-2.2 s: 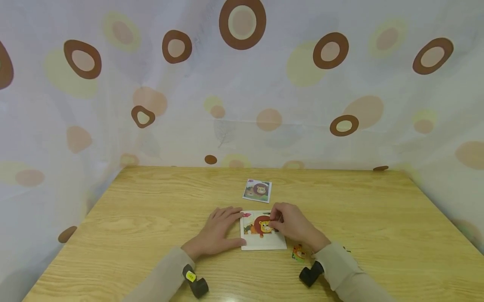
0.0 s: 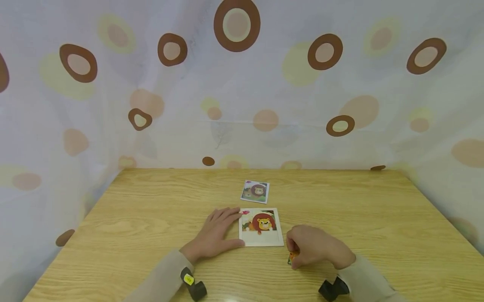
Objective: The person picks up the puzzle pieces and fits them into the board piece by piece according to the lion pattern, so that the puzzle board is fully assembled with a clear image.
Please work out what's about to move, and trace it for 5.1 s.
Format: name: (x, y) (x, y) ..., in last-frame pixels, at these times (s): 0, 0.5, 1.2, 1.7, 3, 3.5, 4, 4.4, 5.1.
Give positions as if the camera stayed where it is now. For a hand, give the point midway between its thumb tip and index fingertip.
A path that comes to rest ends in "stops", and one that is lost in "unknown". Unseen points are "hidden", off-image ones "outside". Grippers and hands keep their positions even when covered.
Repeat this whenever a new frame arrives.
orange lion cub puzzle piece: (293, 256) (284, 243) (257, 234) (250, 236) stops
right hand: (295, 256) (282, 238) (258, 227) (253, 229) (254, 225) (257, 228) (278, 226) (300, 230) (319, 243)

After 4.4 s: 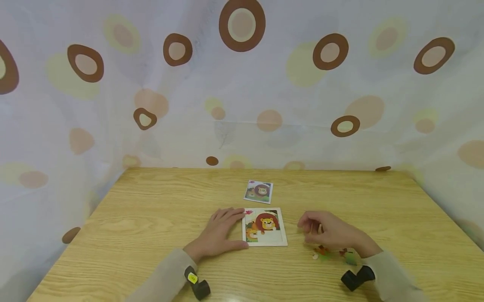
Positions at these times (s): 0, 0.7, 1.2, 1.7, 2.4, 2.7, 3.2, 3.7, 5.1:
green and orange puzzle piece with white tab: (321, 253) (321, 253) (318, 251) (290, 236) (267, 235) (263, 236) stops
right hand: (303, 230) (323, 244) (320, 244) (293, 229) (272, 230) (269, 230) (268, 228) (270, 229) (337, 240)

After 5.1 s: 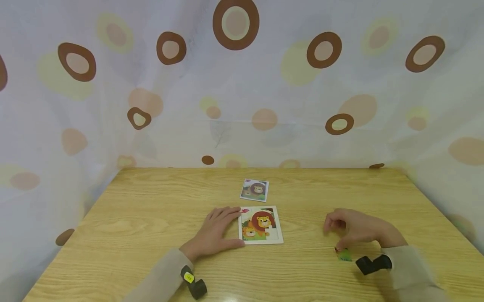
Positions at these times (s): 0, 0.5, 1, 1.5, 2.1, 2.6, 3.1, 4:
green corner puzzle piece with brown tab: (344, 254) (344, 254) (340, 252) (311, 238) (283, 232) (273, 232) stops
right hand: (332, 236) (347, 249) (343, 246) (313, 232) (287, 223) (276, 224) (278, 228) (274, 223)

